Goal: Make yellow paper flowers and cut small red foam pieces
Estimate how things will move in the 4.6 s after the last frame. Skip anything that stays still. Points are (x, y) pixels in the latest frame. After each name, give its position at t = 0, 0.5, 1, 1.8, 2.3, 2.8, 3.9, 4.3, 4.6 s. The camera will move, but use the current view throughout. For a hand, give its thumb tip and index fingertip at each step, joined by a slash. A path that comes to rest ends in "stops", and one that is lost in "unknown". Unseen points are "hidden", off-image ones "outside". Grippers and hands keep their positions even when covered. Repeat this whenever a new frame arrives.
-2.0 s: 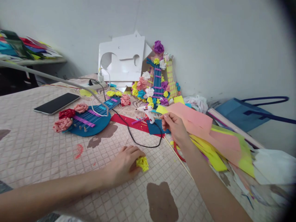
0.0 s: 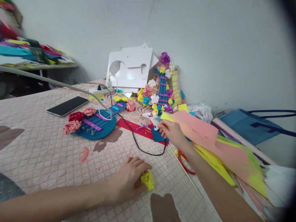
left hand: (141, 186)/(152, 173) (147, 198)/(153, 171) (152, 137)/(150, 138) (152, 126)/(151, 129) (152, 131)/(153, 129) (149, 127)/(149, 126) (154, 131)/(158, 129) (147, 125)/(148, 122) (154, 135)/(156, 136)
right hand: (159, 126)/(160, 130) (155, 123)/(152, 126) (157, 121)/(151, 124) (166, 126)/(153, 124) (169, 125)/(157, 124) (183, 121)/(180, 119) (156, 131)/(155, 134) (162, 127)/(157, 134) (155, 130)/(149, 137)

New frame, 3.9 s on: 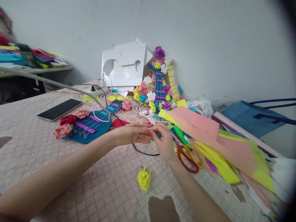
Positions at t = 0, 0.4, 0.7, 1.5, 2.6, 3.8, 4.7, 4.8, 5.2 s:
yellow paper flower: (144, 179) (144, 179) (144, 179) (144, 179) (144, 179) (144, 179) (144, 179) (144, 179) (150, 169)
wooden skewer: (183, 169) (183, 169) (183, 169) (183, 169) (183, 169) (183, 169) (183, 169) (176, 154) (181, 152)
left hand: (148, 130)/(154, 128) (142, 124)/(144, 121) (149, 135)/(152, 135) (126, 118)/(131, 112) (134, 126)/(138, 115) (140, 154)/(141, 157) (145, 167)/(145, 173) (146, 168)/(146, 173) (142, 165)/(143, 168)
right hand: (152, 130)/(150, 134) (157, 125)/(153, 133) (150, 129)/(145, 137) (162, 123)/(152, 128) (162, 130)/(163, 120) (162, 163)/(156, 157) (179, 156)/(179, 158) (180, 157)/(179, 159) (183, 154)/(182, 156)

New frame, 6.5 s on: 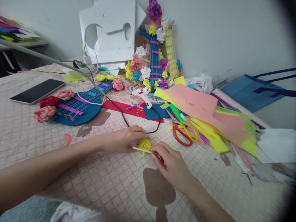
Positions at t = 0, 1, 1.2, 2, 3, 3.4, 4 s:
wooden skewer: (151, 152) (152, 156) (153, 156) (156, 156) (166, 158) stops
left hand: (137, 148)/(151, 141) (143, 155)/(144, 153) (144, 154)/(143, 155) (144, 152)/(143, 154) (149, 153)/(145, 151) (150, 154)/(147, 151) (147, 152)/(144, 153)
right hand: (155, 155)/(150, 154) (156, 158)/(154, 159) (156, 158)/(154, 158) stops

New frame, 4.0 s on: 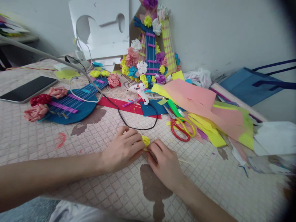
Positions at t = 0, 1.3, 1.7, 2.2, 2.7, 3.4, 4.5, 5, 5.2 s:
yellow paper flower: (146, 142) (145, 143) (145, 143) (145, 143) (144, 144) (128, 140) (123, 139) stops
wooden skewer: (164, 155) (162, 156) (163, 156) (163, 156) (157, 155) (174, 140) (160, 129) stops
white hot glue gun: (140, 91) (140, 91) (140, 91) (140, 91) (140, 91) (140, 91) (146, 150) stops
left hand: (144, 149)/(140, 150) (142, 150)/(137, 153) (142, 150)/(138, 152) (142, 149)/(137, 152) (141, 148)/(136, 151) (120, 144)/(122, 148) (117, 142)/(119, 145) stops
right hand: (148, 152)/(149, 154) (147, 153)/(146, 156) (147, 153)/(145, 155) (148, 151)/(147, 156) (161, 156)/(158, 159) (162, 120)/(164, 119) (153, 160)/(154, 158) stops

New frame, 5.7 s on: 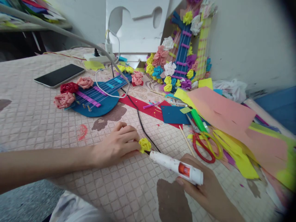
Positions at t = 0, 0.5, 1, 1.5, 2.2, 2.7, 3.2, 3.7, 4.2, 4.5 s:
yellow paper flower: (145, 146) (145, 146) (145, 147) (145, 146) (143, 144) (130, 133) (130, 128) (135, 129) stops
white hot glue gun: (176, 167) (177, 167) (174, 167) (173, 168) (194, 155) (171, 97) (160, 89) (161, 90) (164, 92) (166, 91)
left hand: (139, 150)/(140, 151) (140, 152)/(143, 148) (141, 152)/(149, 142) (140, 152)/(151, 140) (138, 149)/(148, 138) (125, 137)/(132, 126) (127, 133)/(132, 119) (131, 133)/(138, 119) (129, 132)/(135, 118) (128, 133)/(135, 119)
right hand: (178, 175)/(184, 180) (178, 176)/(184, 180) (176, 177)/(180, 180) (176, 178)/(179, 180) (190, 167)/(187, 160) (170, 105)/(169, 105) (158, 99)/(159, 96) (163, 101)/(163, 96) (164, 101)/(165, 98) (167, 100)/(167, 96)

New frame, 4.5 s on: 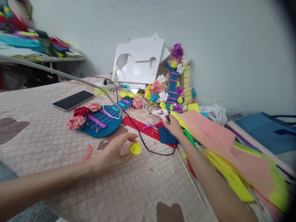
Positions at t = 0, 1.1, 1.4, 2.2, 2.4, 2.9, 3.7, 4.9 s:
yellow paper flower: (135, 149) (151, 154) (155, 152) (129, 148) (116, 148) (116, 161) (161, 168) (141, 129)
left hand: (130, 153)/(137, 140) (147, 157)/(154, 144) (151, 154)/(156, 143) (126, 150)/(129, 137) (113, 151)/(115, 138) (110, 162)/(116, 148) (154, 171)/(167, 157) (138, 133)/(142, 121)
right hand: (163, 122)/(162, 118) (155, 165)/(156, 139) (161, 154)/(159, 159) (183, 129)/(179, 133) (183, 117)/(179, 123) (172, 128)/(173, 121) (182, 165)/(179, 167) (174, 176)/(173, 184)

